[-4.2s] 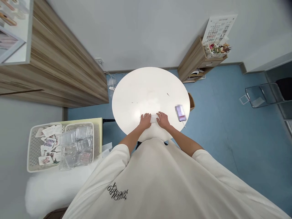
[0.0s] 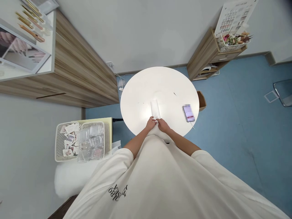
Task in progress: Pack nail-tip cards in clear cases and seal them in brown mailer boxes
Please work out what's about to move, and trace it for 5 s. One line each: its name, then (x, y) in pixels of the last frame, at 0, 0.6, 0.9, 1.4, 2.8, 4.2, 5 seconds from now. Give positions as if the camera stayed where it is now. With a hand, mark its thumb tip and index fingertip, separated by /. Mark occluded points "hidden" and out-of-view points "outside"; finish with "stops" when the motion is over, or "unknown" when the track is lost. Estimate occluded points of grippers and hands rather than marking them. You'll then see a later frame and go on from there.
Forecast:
case wrapped in white padding sheet: (155, 116) (156, 116) (157, 117) (155, 119) (155, 118) (147, 112) (136, 110)
left hand: (155, 123)/(154, 118) (154, 125)/(157, 119) (154, 124)/(156, 119) (155, 125)/(155, 123) (153, 124)/(154, 119) (145, 123)/(148, 114) (136, 122)/(136, 112)
right hand: (160, 125)/(156, 120) (161, 125)/(156, 120) (161, 126)/(156, 120) (158, 125)/(156, 123) (159, 124)/(156, 119) (150, 116)/(150, 111) (137, 111)/(139, 110)

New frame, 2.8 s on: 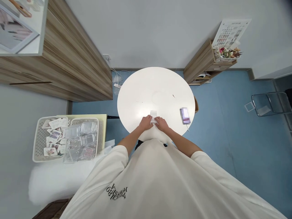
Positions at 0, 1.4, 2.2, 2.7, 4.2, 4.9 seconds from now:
case wrapped in white padding sheet: (153, 118) (145, 111) (134, 108) (130, 110) stops
left hand: (152, 124)/(153, 119) (143, 122)/(146, 113) (134, 120)/(134, 110) (127, 123)/(129, 112) (141, 146)/(140, 138) (111, 190)/(107, 182)
right hand: (157, 124)/(154, 119) (148, 116)/(149, 111) (135, 110)/(138, 109) (132, 113)/(133, 113) (151, 138)/(148, 137) (117, 171)/(115, 171)

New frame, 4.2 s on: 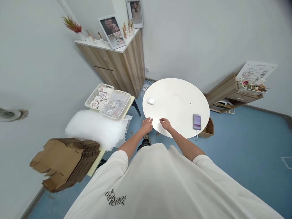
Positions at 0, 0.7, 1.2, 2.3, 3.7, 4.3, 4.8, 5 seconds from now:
brown cardboard mailer box: (57, 161) (57, 161) (51, 164) (56, 161) (63, 136) (148, 109) (171, 104) (173, 99)
left hand: (152, 125)/(153, 119) (119, 142)/(119, 136) (72, 170)/(68, 165) (61, 179)/(66, 173) (38, 152)/(49, 146) (139, 112)/(143, 111) (164, 102)/(167, 103) (166, 97)/(169, 98)
right hand: (161, 122)/(159, 121) (128, 132)/(126, 132) (74, 163)/(70, 164) (75, 163)/(71, 159) (67, 136)/(58, 134) (156, 112)/(150, 106) (178, 107)/(175, 102) (180, 103)/(176, 97)

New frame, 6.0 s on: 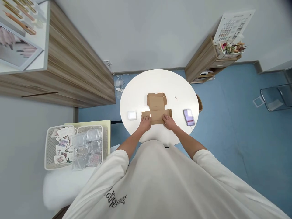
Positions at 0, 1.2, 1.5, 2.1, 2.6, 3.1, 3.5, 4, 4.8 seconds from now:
left hand: (150, 125)/(152, 118) (155, 121)/(158, 113) (155, 121)/(157, 114) (150, 123)/(154, 114) (149, 119)/(145, 111) (155, 120)/(152, 115) (152, 122)/(152, 120) (152, 121)/(153, 115) (152, 122)/(155, 112)

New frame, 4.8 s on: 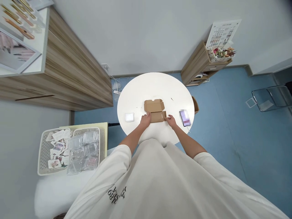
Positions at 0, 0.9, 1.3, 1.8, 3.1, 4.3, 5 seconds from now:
case wrapped in white padding sheet: (130, 117) (130, 117) (130, 117) (130, 117) (143, 114) (156, 116) (154, 116)
left hand: (149, 123)/(152, 113) (149, 123)/(151, 113) (149, 123)/(152, 113) (149, 123)/(152, 113) (142, 116)/(140, 114) (154, 123)/(157, 118) (145, 107)/(143, 106)
right hand: (167, 118)/(169, 115) (161, 121)/(162, 120) (161, 122)/(160, 114) (161, 121)/(158, 111) (161, 121)/(159, 112) (161, 121)/(159, 113) (164, 112)/(166, 108)

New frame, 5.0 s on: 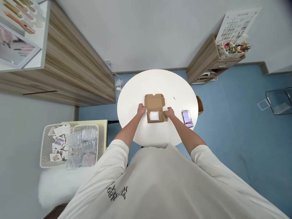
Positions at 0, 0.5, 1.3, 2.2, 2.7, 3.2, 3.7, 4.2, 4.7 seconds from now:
brown cardboard mailer box: (155, 108) (156, 107) (156, 109) (154, 115) (155, 117) (154, 117) (153, 120) (153, 120) (154, 113)
left hand: (146, 106)/(143, 104) (147, 101)/(147, 103) (150, 109)/(149, 106) (147, 116)/(149, 111) (146, 117)/(148, 112) (145, 115)/(147, 114) (147, 124)/(148, 118) (148, 128)/(148, 118) (146, 116)/(146, 110)
right hand: (165, 112)/(167, 108) (164, 114)/(165, 108) (163, 114)/(164, 109) (163, 117)/(162, 111) (164, 118)/(163, 111) (165, 121)/(162, 114) (163, 123)/(160, 116) (160, 125)/(159, 118) (162, 116)/(162, 110)

